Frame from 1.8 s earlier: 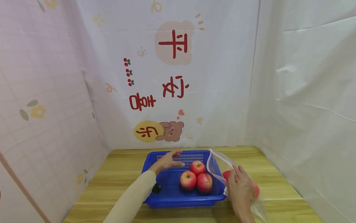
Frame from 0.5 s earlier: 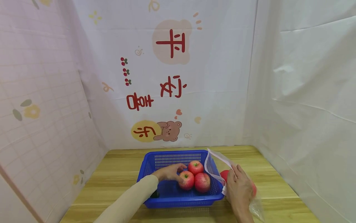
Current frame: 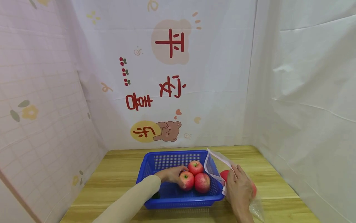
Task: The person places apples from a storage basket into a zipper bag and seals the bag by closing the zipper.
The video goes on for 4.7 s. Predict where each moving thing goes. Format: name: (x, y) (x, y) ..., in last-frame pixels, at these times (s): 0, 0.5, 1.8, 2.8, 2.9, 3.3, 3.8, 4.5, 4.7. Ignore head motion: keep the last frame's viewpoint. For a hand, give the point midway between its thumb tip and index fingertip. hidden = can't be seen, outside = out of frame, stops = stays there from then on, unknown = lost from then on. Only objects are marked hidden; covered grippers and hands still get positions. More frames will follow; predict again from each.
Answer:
red apple: (186, 180) (185, 180) (179, 167) (183, 159) (183, 158) (186, 156) (187, 156) (192, 158) (194, 158)
left hand: (187, 181) (186, 181) (181, 166) (185, 157) (185, 155) (187, 153) (188, 153) (193, 155) (195, 155)

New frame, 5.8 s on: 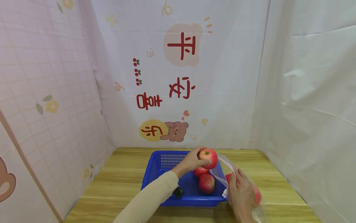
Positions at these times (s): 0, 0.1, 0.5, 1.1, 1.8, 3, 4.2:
red apple: (208, 159) (209, 159) (211, 160) (214, 161) (224, 164) hidden hidden
left hand: (210, 156) (211, 156) (213, 157) (216, 158) (227, 162) (217, 157) (204, 163)
right hand: (236, 171) (236, 171) (237, 171) (237, 170) (241, 167) (244, 168) (243, 168)

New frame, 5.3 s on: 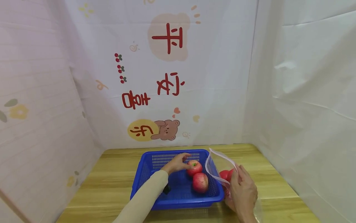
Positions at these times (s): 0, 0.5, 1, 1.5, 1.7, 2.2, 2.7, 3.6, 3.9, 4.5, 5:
left hand: (192, 163) (193, 165) (194, 168) stops

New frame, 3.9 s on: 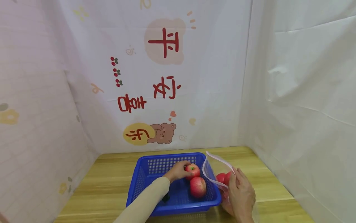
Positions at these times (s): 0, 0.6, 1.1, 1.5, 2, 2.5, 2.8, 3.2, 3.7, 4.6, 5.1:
red apple: (192, 172) (193, 172) (192, 171) (188, 167) (182, 163) (181, 160) (182, 158) (184, 155) (195, 155) (207, 164) (212, 168)
left hand: (193, 171) (193, 174) (192, 171) (189, 166) (184, 163) (182, 159) (183, 157) (185, 153) (196, 153) (208, 163) (214, 168)

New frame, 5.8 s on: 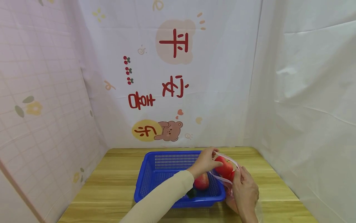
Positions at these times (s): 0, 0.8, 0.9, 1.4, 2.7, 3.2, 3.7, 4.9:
red apple: (201, 181) (201, 181) (201, 181) (201, 181) (201, 181) (201, 181) (202, 180) (196, 172)
left hand: (222, 159) (205, 151) (203, 149) (198, 148) (201, 172) (203, 176) (204, 179) (199, 172)

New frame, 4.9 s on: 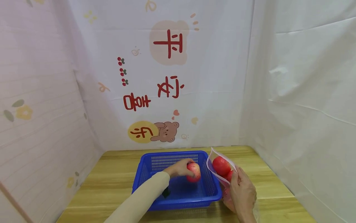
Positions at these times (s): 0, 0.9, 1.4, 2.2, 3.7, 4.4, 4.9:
red apple: (193, 172) (192, 158) (199, 154) (214, 160) (220, 164) stops
left hand: (196, 172) (195, 155) (200, 151) (216, 159) (211, 151) (216, 155) (215, 155)
right hand: (238, 170) (237, 168) (238, 169) (238, 167) (239, 167) (238, 168) (228, 175)

